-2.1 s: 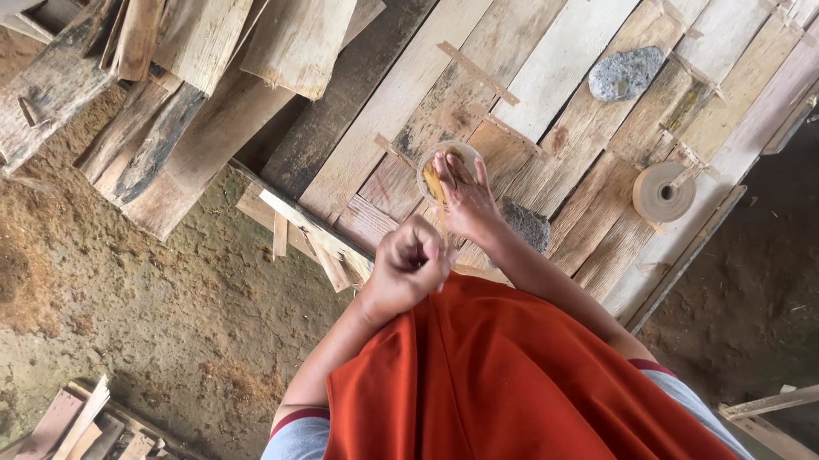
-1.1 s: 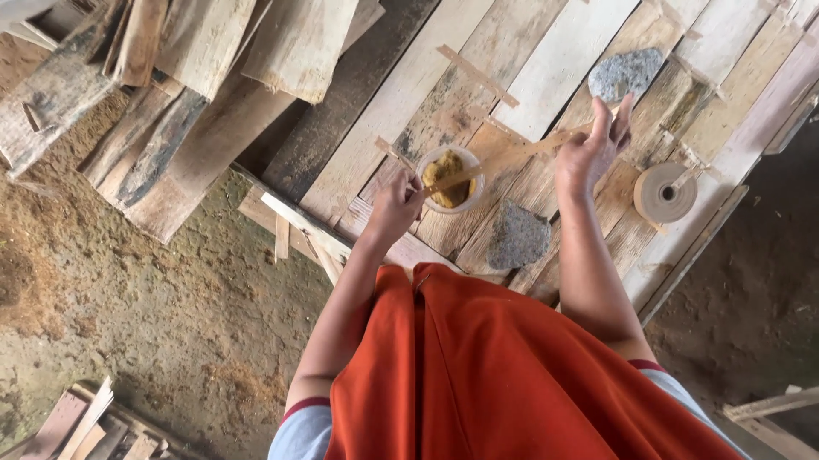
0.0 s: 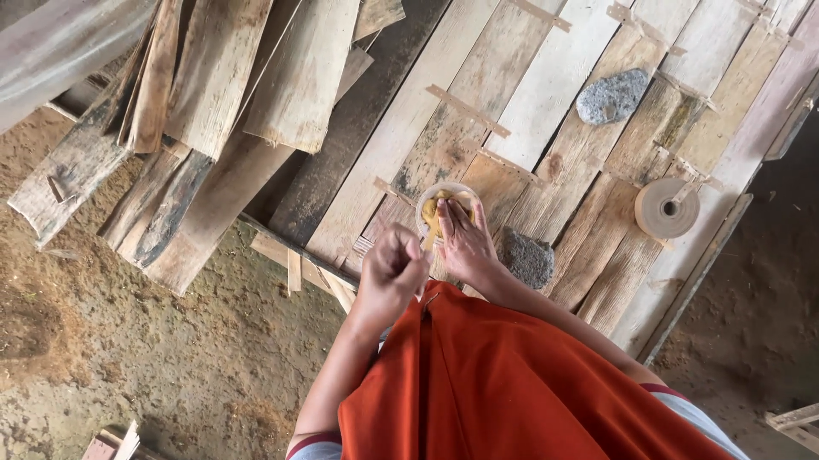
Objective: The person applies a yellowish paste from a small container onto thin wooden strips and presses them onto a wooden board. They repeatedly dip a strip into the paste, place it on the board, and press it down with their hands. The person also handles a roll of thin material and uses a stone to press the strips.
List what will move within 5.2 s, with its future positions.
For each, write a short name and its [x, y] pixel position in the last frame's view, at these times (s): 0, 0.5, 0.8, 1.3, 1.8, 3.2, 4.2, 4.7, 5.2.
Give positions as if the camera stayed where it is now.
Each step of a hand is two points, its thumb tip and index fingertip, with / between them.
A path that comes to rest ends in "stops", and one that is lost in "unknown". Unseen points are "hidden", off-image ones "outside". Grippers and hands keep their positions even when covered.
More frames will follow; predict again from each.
perforated brown paper tape strip: [431, 236] [425, 249] [437, 223] [438, 250] [379, 229] [525, 242] [496, 360] [480, 303] [458, 259]
left hand: [425, 257]/[416, 259] [426, 270]/[415, 269] [446, 236]/[449, 225] [406, 203]/[408, 170] [454, 246]/[451, 208] [455, 230]/[448, 199] [463, 271]/[475, 251] [461, 253]/[431, 220] [433, 243]/[408, 211]
right hand: [444, 247]/[442, 202] [453, 244]/[442, 200] [459, 216]/[442, 193] [459, 215]/[466, 205] [460, 217]/[463, 208] [582, 255]/[598, 243] outside/[467, 440] [478, 451]/[484, 439] [525, 333]/[506, 331]

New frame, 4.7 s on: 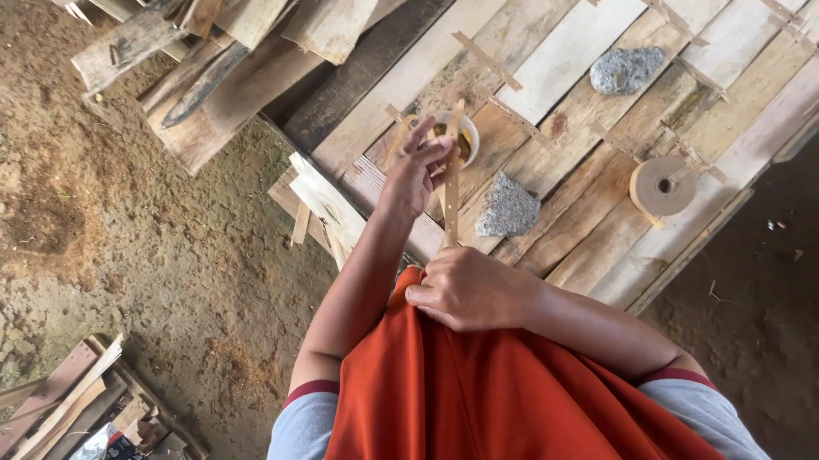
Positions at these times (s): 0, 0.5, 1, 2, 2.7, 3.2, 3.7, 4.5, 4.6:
perforated brown paper tape strip: [452, 185] [441, 145] [485, 159] [454, 176] [449, 222] [445, 217] [397, 167] [386, 173] [385, 173]
left hand: [446, 146]/[428, 123] [419, 115]/[405, 91] [490, 122]/[484, 107] [412, 139]/[404, 143] [357, 157]/[344, 155] [355, 154]/[342, 147] [357, 149]/[352, 133] stops
right hand: [417, 304]/[425, 299] [492, 241]/[473, 232] [466, 259]/[473, 242] [491, 236]/[485, 230] [532, 288]/[536, 287] [508, 267]/[518, 264] [423, 195]/[421, 193] [410, 192]/[409, 195] [410, 190]/[408, 193]

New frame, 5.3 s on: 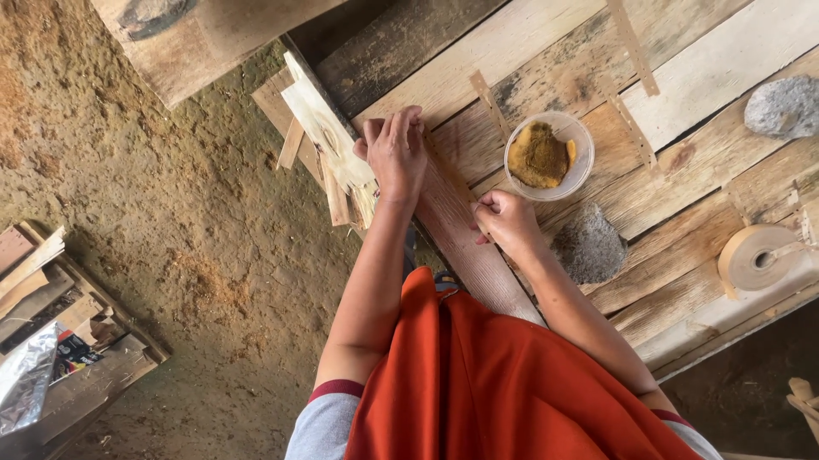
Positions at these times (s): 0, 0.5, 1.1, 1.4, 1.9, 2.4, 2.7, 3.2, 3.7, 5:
perforated brown paper tape strip: [452, 175] [460, 191] [467, 203] [470, 207] [471, 214] [478, 224] [483, 227] [485, 228] [494, 256] [502, 259]
left hand: [417, 126]/[417, 110] [440, 150]/[431, 123] [446, 168]/[430, 128] [464, 186]/[433, 129] [466, 199]/[442, 137] [484, 254]/[472, 229] [507, 257]/[505, 249] [520, 266]/[519, 267] [555, 352]/[543, 365] [501, 275]/[491, 261]
right hand: [477, 208]/[473, 211] [475, 212]/[470, 214] [483, 228]/[487, 211] [485, 229]/[486, 220] [475, 235]/[479, 225] [480, 219]/[486, 210] [484, 213]/[489, 208] [483, 212]/[490, 208] [486, 216]/[489, 209] [490, 227]/[491, 218]

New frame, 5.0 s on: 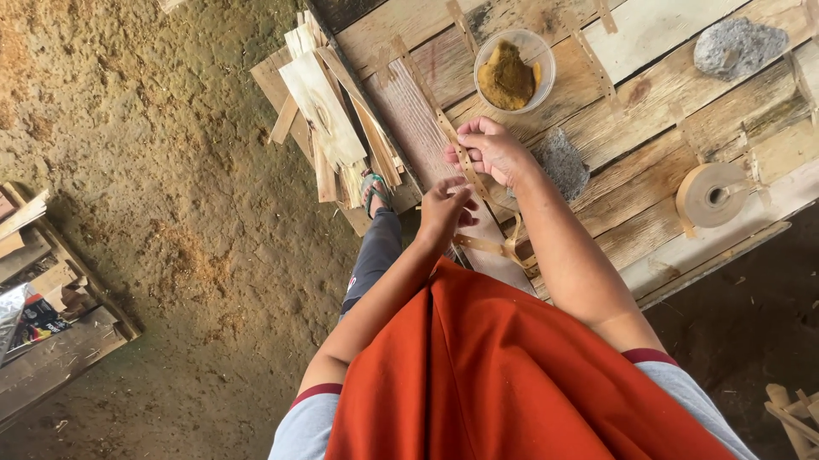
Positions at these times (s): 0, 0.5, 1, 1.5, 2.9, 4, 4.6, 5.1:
perforated brown paper tape strip: [470, 171] [467, 162] [465, 153] [478, 170] [479, 179] [487, 193] [491, 200] [491, 205]
left hand: [468, 187]/[461, 181] [480, 184]/[477, 189] [485, 181]/[478, 187] [488, 182]/[481, 186] [457, 127]/[437, 88] [472, 162]/[458, 121] [478, 173]/[464, 124] [486, 188]/[465, 125]
right hand: [459, 136]/[460, 131] [459, 133]/[462, 128] [476, 139]/[472, 146] [508, 201]/[509, 193] [492, 212]/[501, 212] [497, 219]/[505, 215] [500, 225]/[503, 224] [498, 229]/[505, 226]

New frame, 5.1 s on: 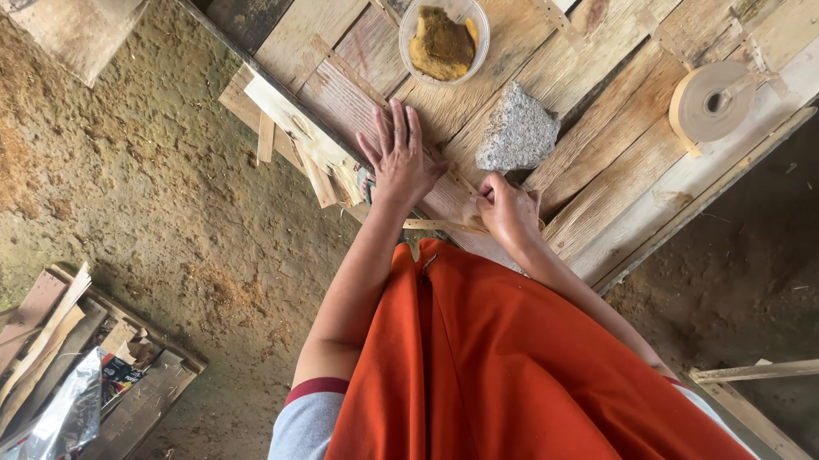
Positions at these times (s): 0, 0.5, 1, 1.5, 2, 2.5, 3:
perforated brown paper tape strip: [462, 183] [469, 189] [472, 196] [468, 196] [467, 224] [480, 236] [482, 259]
left hand: [453, 167]/[411, 108] [459, 174]/[430, 127] [463, 175]/[431, 127] [466, 188]/[431, 132] [448, 247]/[455, 232] [478, 299]/[478, 299] [451, 281]/[438, 283]
right hand: [476, 205]/[483, 200] [476, 201]/[483, 197] [476, 210]/[480, 199] [477, 210]/[478, 197] [469, 208]/[472, 198] [472, 199]/[473, 185] [477, 207]/[479, 198]

